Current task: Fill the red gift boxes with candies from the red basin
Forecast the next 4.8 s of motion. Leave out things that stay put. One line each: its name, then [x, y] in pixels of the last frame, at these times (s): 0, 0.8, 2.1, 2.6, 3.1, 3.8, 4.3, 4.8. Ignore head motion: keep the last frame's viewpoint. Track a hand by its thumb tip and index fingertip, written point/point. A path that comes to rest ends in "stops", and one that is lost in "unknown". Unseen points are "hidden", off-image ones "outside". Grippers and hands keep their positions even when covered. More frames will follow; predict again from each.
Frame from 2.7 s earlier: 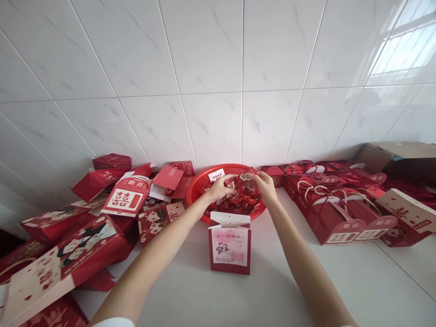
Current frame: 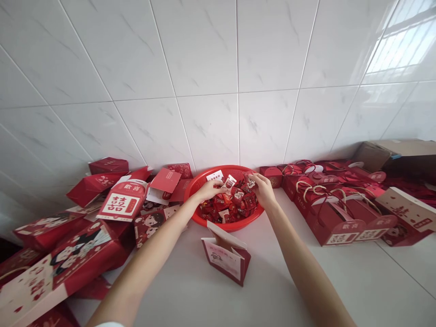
left hand: [231, 191]/[228, 189] [223, 185]/[225, 171] [240, 184]/[241, 178] [228, 194]/[239, 180] [234, 201]/[242, 199] [239, 220]/[246, 211] [232, 215]/[237, 212] [224, 196]/[227, 187]
right hand: [248, 175]/[249, 178] [245, 175]/[247, 179] [239, 180]/[241, 183] [245, 175]/[245, 180] stops

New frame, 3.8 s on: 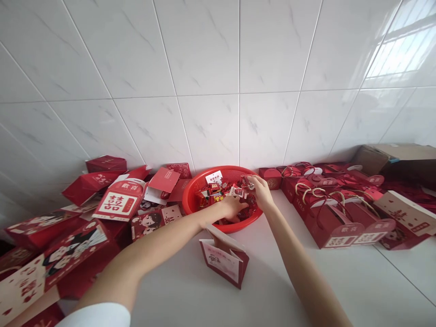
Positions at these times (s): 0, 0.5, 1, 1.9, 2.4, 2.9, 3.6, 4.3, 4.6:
handful of red wrapped candies: [250, 185] [250, 185] [249, 185] [247, 186] [246, 186] stops
left hand: [237, 221]/[245, 213] [231, 216]/[236, 213] [223, 197]/[226, 187] [222, 200]/[227, 187] [226, 195]/[230, 180] [232, 206]/[229, 208] [231, 193]/[232, 178] [226, 214]/[229, 215] [225, 195]/[231, 196]
right hand: [247, 176]/[245, 179] [246, 176]/[246, 179] [246, 176]/[244, 179] [243, 177]/[242, 180] [242, 177]/[241, 181] [239, 179]/[239, 185] [237, 182]/[239, 189] [238, 181]/[244, 190] [238, 181]/[244, 188]

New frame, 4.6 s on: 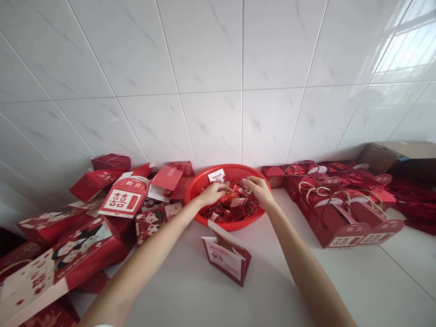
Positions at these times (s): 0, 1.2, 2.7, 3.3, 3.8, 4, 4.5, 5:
handful of red wrapped candies: [246, 186] [246, 185] [258, 178] [259, 178] [265, 178] [263, 176] [260, 178] [259, 177]
left hand: [227, 193]/[233, 194] [226, 197]/[237, 199] [241, 203]/[252, 203] [239, 198]/[240, 200] [245, 198]/[248, 200] [236, 192]/[244, 195] [233, 182]/[245, 182] [224, 189]/[235, 186]
right hand: [240, 179]/[246, 187] [242, 177]/[245, 183] [259, 170]/[261, 176] [259, 170]/[260, 176] [267, 172]/[267, 174] [265, 173]/[265, 175] [260, 172]/[260, 173] [259, 172]/[259, 173]

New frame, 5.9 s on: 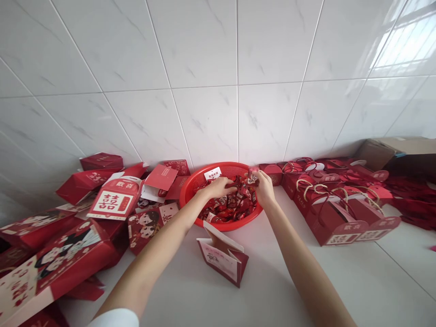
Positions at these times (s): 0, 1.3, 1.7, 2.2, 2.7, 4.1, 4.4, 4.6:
left hand: [233, 192]/[235, 191] [211, 223]/[210, 216] [211, 221]/[212, 217] [214, 221]/[221, 220] [221, 216]/[219, 219] [236, 179]/[233, 183] [226, 192]/[231, 191] [223, 208]/[232, 210]
right hand: [251, 171]/[250, 172] [245, 172]/[245, 173] stops

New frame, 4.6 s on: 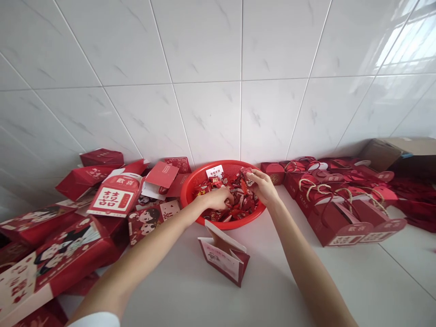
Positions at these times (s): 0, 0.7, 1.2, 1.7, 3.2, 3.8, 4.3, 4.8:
red gift box with pink wedding picture: [223, 255] [223, 255] [223, 255] [223, 255] [231, 251] [231, 251] [231, 250] [228, 247]
handful of red wrapped candies: [247, 177] [249, 177] [233, 182] [231, 206] [219, 214] [225, 225] [225, 221] hidden
left hand: [224, 207]/[233, 208] [225, 200]/[230, 194] [226, 196]/[223, 180] [212, 235]/[212, 227] [224, 255]/[224, 226] [223, 257]/[226, 223] [222, 257]/[224, 224] [221, 236]/[226, 226]
right hand: [245, 172]/[245, 173] [246, 172]/[246, 172] [236, 180]/[233, 179] [229, 205]/[225, 203] [214, 216]/[220, 217] [219, 231]/[221, 233] [217, 224]/[212, 226] [231, 209]/[226, 208]

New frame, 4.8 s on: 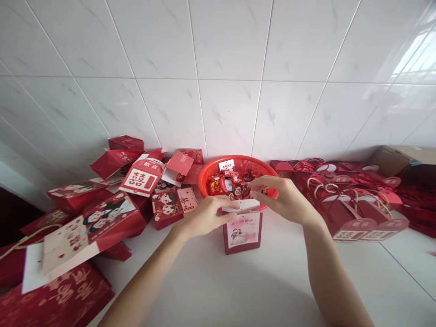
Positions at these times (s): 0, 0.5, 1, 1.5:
red gift box with pink wedding picture: [242, 228] [234, 216] [240, 204] [239, 211]
left hand: [239, 216]/[242, 210] [227, 195]/[231, 185] [229, 183]/[225, 161] [227, 186]/[226, 182]
right hand: [251, 192]/[246, 191] [248, 193]/[244, 181] [255, 176]/[246, 179] [258, 170]/[251, 187]

